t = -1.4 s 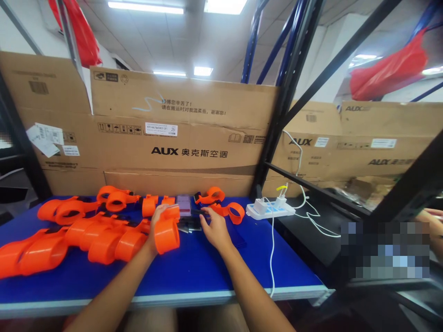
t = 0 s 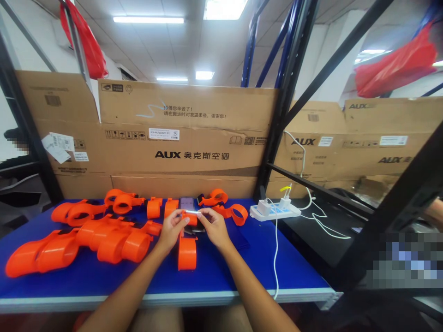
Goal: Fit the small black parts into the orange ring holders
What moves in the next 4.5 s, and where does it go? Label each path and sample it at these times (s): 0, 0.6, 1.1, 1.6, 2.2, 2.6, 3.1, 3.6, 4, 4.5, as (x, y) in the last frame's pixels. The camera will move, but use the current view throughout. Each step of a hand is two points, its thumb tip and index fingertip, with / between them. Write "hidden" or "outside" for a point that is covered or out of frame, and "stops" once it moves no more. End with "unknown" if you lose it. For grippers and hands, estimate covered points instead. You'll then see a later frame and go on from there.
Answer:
orange ring holder: (187, 250) (180, 245) (175, 241) (181, 235) (188, 222) (177, 229) (153, 244) (141, 245) stops
orange ring holder: (111, 245) (111, 245) (111, 245) (111, 245) (111, 245) (116, 244) (119, 223) (141, 226) (183, 238) (193, 241)
right hand: (198, 213)/(197, 215) (199, 220)/(198, 222) (194, 228)/(190, 227) (188, 239)/(186, 219) (199, 219)/(195, 211) (188, 227)/(183, 220) (159, 248)/(162, 236) (167, 228)/(163, 222) (193, 212)/(193, 204) (195, 214)/(197, 206)

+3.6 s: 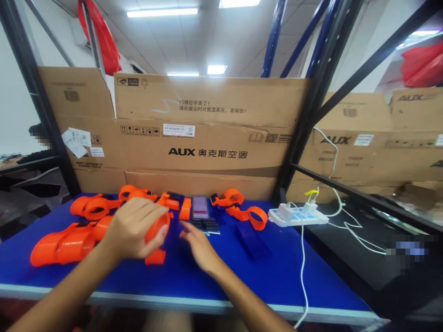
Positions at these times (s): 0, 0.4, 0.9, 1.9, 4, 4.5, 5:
orange ring holder: (158, 228) (201, 242) (209, 245) (206, 251) (207, 253) stops
blue plastic bag: (251, 240) (251, 240) (251, 240) (251, 240) (248, 231) (241, 227) (243, 230)
left hand: (161, 225)/(168, 212) (209, 246)/(212, 232) (209, 211)/(210, 209) (207, 217)/(206, 216) (204, 215)/(200, 218) stops
right hand: (182, 229)/(178, 222) (211, 214)/(209, 205) (212, 217)/(213, 207) (215, 228)/(217, 232) (256, 224)/(253, 220) (238, 223)/(243, 215) (244, 227)/(245, 220)

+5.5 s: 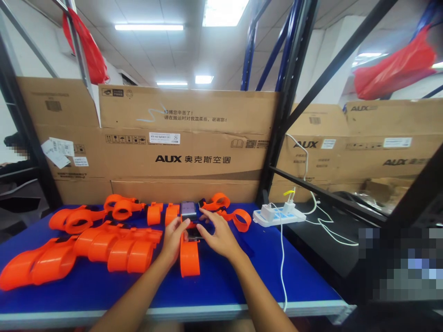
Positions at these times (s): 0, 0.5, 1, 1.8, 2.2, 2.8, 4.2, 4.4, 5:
orange ring holder: (190, 255) (189, 259) (189, 259) (186, 254) (187, 255) (187, 257) (182, 271) (185, 269) (186, 259)
small black screwdriver: (195, 234) (201, 227) (200, 229) (199, 230) (195, 226) (195, 225) (208, 226) (209, 225) (205, 226)
left hand: (189, 220)/(188, 222) (190, 220)/(188, 224) (190, 220)/(188, 227) (187, 217)/(188, 225) (189, 218)/(188, 229) (191, 220)/(189, 230) (192, 225)/(191, 231) (193, 225)/(192, 229) (187, 219)/(186, 229)
right hand: (200, 226)/(199, 208) (196, 227)/(194, 214) (197, 228)/(192, 216) (198, 231)/(192, 218) (198, 232)/(194, 220) (197, 234)/(194, 222) (205, 224)/(200, 228) (207, 220)/(203, 225) (206, 220)/(213, 208)

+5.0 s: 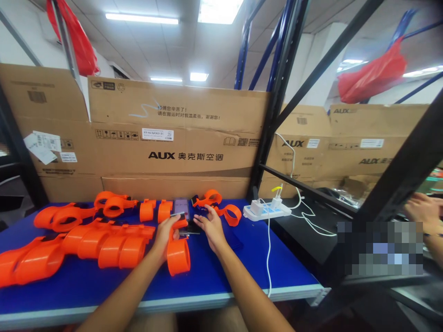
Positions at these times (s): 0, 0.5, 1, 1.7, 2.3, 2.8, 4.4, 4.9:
orange ring holder: (178, 253) (178, 253) (179, 254) (176, 249) (178, 251) (179, 260) (173, 246) (168, 240)
small black screwdriver: (197, 221) (196, 220) (191, 220) (183, 226) (188, 227) hidden hidden hidden
left hand: (180, 214)/(178, 224) (180, 214)/(181, 221) (179, 214)/(180, 220) (172, 210)/(173, 220) (177, 213)/(177, 218) (184, 216)/(186, 224) (177, 216)/(174, 213) (169, 211)/(164, 217)
right hand: (198, 215)/(205, 203) (198, 215)/(203, 198) (188, 222)/(186, 215) (189, 226)/(185, 221) (186, 228)/(184, 223) (188, 217)/(186, 218) (201, 209)/(200, 210) (198, 235)/(197, 236)

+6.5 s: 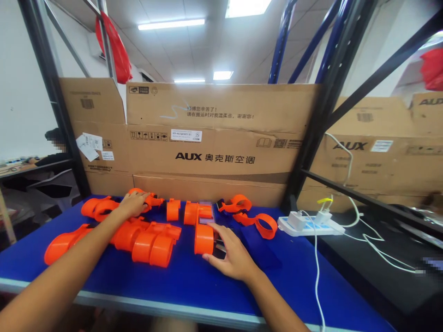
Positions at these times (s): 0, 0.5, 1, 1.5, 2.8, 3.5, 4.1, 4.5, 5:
orange ring holder: (204, 237) (195, 255) (178, 250) stops
orange ring holder: (146, 202) (155, 195) (170, 183) (210, 218) (214, 252) (218, 256) stops
blue plastic bag: (262, 249) (262, 249) (262, 249) (262, 249) (262, 249) (262, 249) (262, 249) (231, 229) (230, 229)
left hand: (148, 203)/(151, 194) (157, 195)/(160, 188) (176, 181)/(172, 177) (215, 216)/(206, 205) (214, 219)/(212, 220) (215, 220)/(214, 219) (209, 217)/(208, 226) unknown
right hand: (206, 254)/(208, 222) (200, 273)/(196, 238) (181, 268)/(183, 234) (225, 209)/(226, 203) (222, 228)/(223, 231) (224, 230)/(227, 237) (220, 233)/(223, 237) (236, 218)/(234, 216) (236, 223)/(235, 211)

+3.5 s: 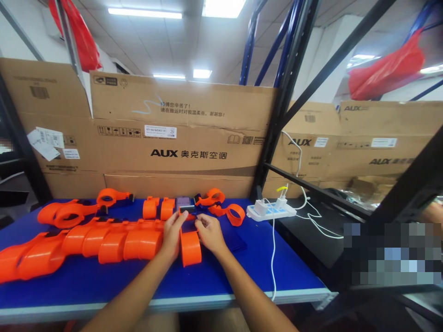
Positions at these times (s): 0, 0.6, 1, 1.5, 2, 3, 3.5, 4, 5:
blue plastic bag: (235, 237) (235, 237) (205, 220) (203, 219) (219, 227) (236, 238) stops
left hand: (187, 212)/(187, 211) (181, 209)/(182, 218) unknown
right hand: (197, 221)/(200, 227) (194, 224)/(196, 227) (209, 209)/(207, 207) (209, 213)/(208, 202) (227, 212)/(225, 203) (194, 218)/(193, 208) (197, 223)/(193, 216) (195, 223)/(193, 212) (199, 228)/(193, 213)

